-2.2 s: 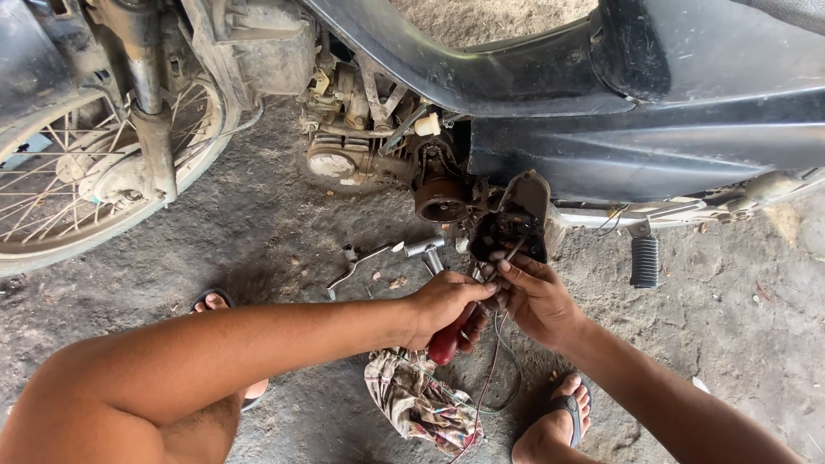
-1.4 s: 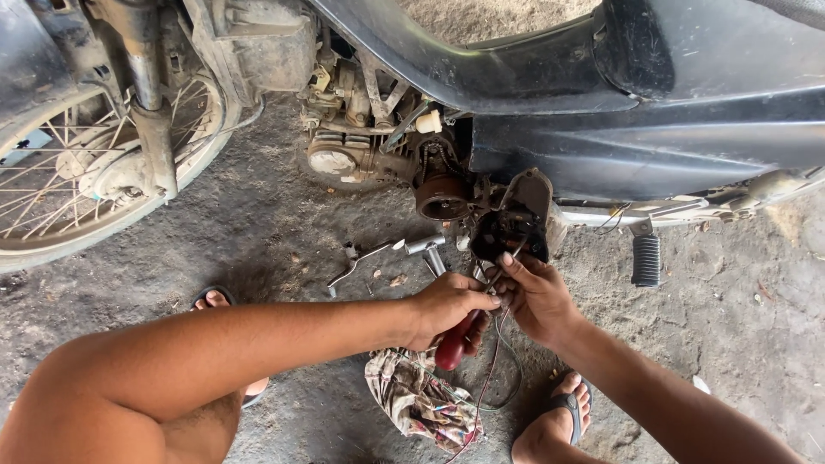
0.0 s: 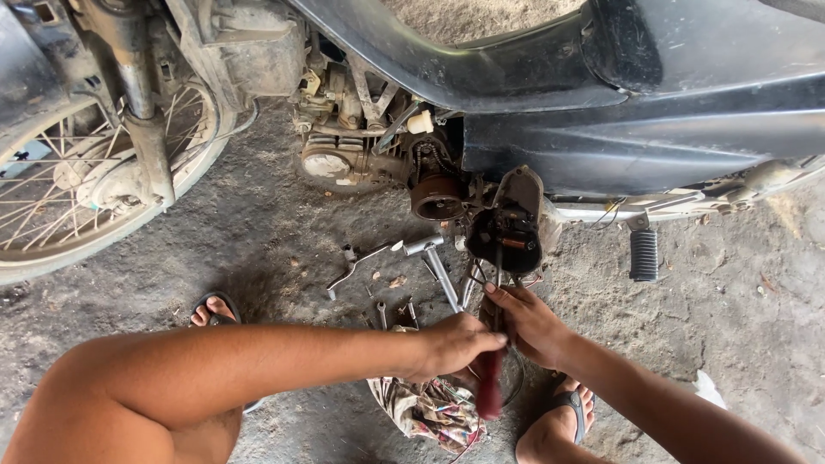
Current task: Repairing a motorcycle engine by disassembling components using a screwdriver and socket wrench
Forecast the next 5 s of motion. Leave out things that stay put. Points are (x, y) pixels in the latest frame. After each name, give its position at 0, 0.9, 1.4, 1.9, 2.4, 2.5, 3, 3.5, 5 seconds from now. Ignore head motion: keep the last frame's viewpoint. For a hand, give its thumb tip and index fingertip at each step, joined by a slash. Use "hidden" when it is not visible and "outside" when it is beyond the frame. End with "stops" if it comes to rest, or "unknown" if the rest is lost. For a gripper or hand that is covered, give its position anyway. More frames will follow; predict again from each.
red-handled screwdriver: (495, 338) (511, 383) (507, 382) (507, 384) (506, 386) (506, 386) (505, 387) (504, 387) (442, 333)
metal engine side cover with stator coil: (513, 226) (528, 226) (528, 227) (531, 228) (529, 228) (528, 229) (529, 228) (530, 230) (517, 227)
left hand: (511, 339)/(500, 363) (513, 235)/(512, 235) (512, 235)/(519, 235) (511, 241)/(518, 237) (515, 248)/(517, 248) (512, 248)/(519, 237) (511, 233)/(521, 242) (510, 228)/(522, 241) (445, 339)/(447, 354)
right hand: (491, 282)/(484, 306) (471, 359)/(490, 376) (469, 359)/(488, 374) (469, 361)/(488, 376) (470, 363)/(487, 377) (470, 362)/(488, 378) (468, 362)/(487, 376) (468, 363)/(487, 378) (449, 290)/(450, 309)

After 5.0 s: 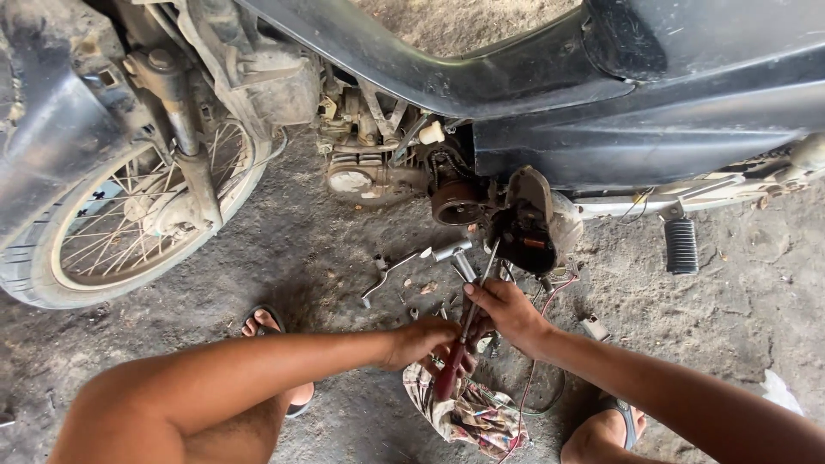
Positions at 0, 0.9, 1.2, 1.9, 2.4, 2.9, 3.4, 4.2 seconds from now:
red-handled screwdriver: (465, 330) (436, 301) (440, 291) (446, 281) (447, 281) stops
left hand: (467, 336)/(472, 351) (429, 315)/(444, 293) (432, 306)/(442, 284) (439, 298)/(447, 276) (440, 297)/(448, 272) (435, 295)/(448, 269) (445, 280)/(452, 271) (447, 283)/(453, 267)
right hand: (471, 288)/(474, 307) (450, 278)/(448, 284) (485, 250)/(479, 248) (502, 238)/(497, 236) (501, 234)/(496, 230) (506, 236)/(507, 233) (509, 235)/(504, 239) (514, 235)/(507, 239)

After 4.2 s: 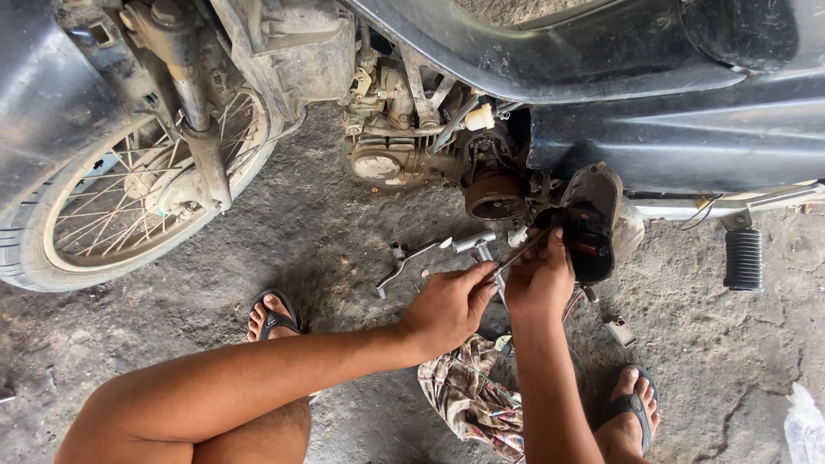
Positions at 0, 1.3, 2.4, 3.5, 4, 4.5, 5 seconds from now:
red-handled screwdriver: (491, 275) (490, 279) (489, 274) (482, 264) (477, 251) (443, 283) (484, 269)
metal engine side cover with stator coil: (592, 226) (575, 222) (569, 223) (570, 222) (565, 214) (555, 217) (558, 216)
left hand: (494, 289)/(498, 269) (490, 288)/(489, 273) (488, 288)/(491, 274) (482, 250)/(471, 280) (480, 260)/(475, 251) (443, 300)/(443, 275) (467, 289)/(481, 267)
right hand: (563, 232)/(554, 236) (586, 235)/(596, 190) (577, 237)/(586, 197) (576, 224)/(591, 190) (572, 223)/(615, 194) (565, 222)/(590, 186) (563, 221)/(586, 192)

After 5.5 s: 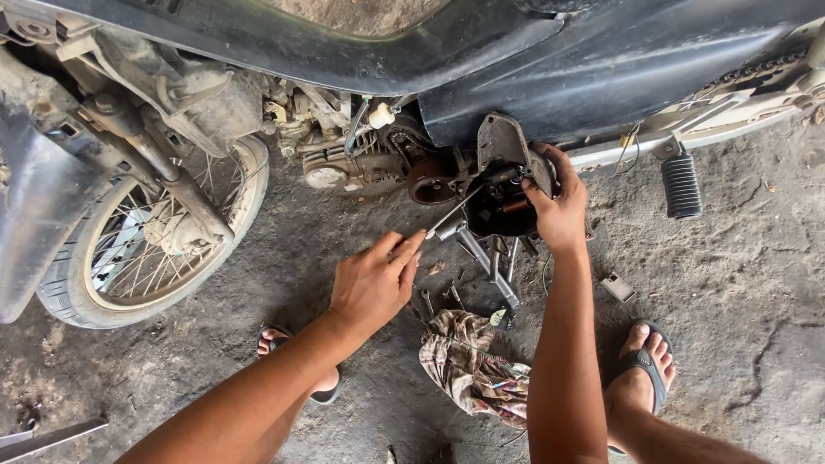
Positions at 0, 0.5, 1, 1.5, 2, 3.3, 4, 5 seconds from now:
left hand: (412, 252)/(425, 232) (408, 250)/(424, 234) (414, 252)/(427, 238) (415, 256)/(428, 237) (414, 257)/(428, 237) (423, 268)/(432, 243) (423, 260)/(433, 237) (422, 268)/(433, 245)

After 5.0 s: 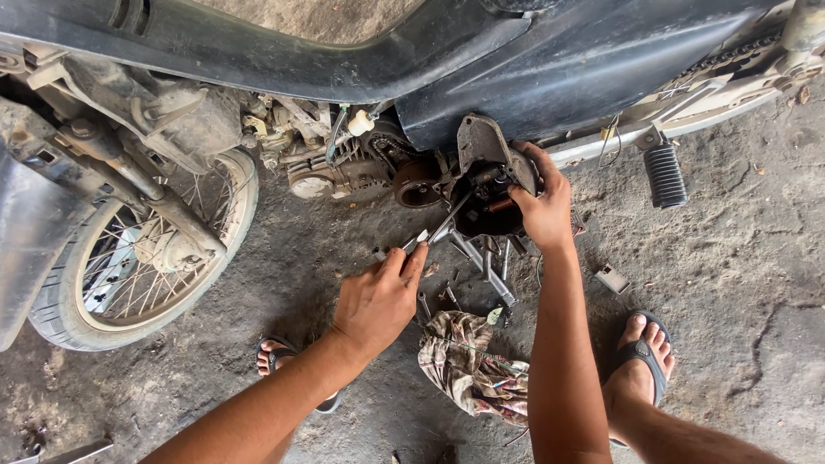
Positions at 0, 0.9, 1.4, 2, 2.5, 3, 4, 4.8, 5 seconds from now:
red-handled screwdriver: (427, 244) (425, 242) (425, 242) (425, 242) (434, 244) (425, 241) (418, 253) (421, 259) (410, 249)
left hand: (412, 272)/(422, 248) (408, 273)/(421, 248) (407, 272)/(421, 247) (406, 274)/(419, 249) (417, 272)/(429, 244) (424, 255)/(426, 242) (423, 268)/(416, 274) (422, 259)/(418, 281) (416, 263)/(412, 250)

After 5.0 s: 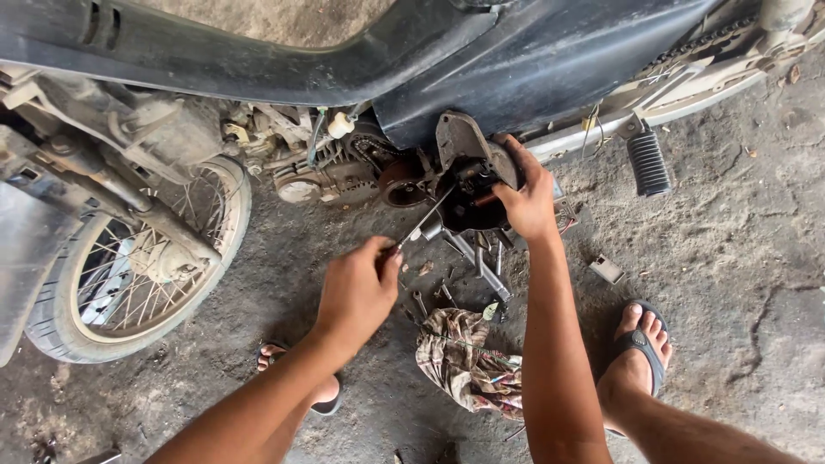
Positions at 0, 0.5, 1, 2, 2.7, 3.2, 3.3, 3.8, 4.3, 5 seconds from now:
red-handled screwdriver: (398, 247) (416, 254) (416, 245) (415, 242) (418, 241) (418, 243) (417, 243) (412, 250) (415, 253) (423, 243)
left hand: (405, 261)/(401, 249) (408, 249)/(415, 271) (409, 269)/(414, 241) (404, 271)/(411, 245) (407, 274)/(416, 244) (405, 276)/(413, 247) (406, 275)/(413, 248) (409, 264)/(415, 246) (413, 272)/(410, 245) (416, 278)/(418, 238)
right hand: (494, 191)/(496, 140) (494, 192)/(495, 138) (495, 188)/(497, 138) (494, 190)/(495, 139) (494, 189)/(495, 138) (495, 188)/(497, 138) (497, 189)/(497, 139) (496, 190)/(496, 140) (494, 188)/(497, 139) (481, 180)/(584, 128)

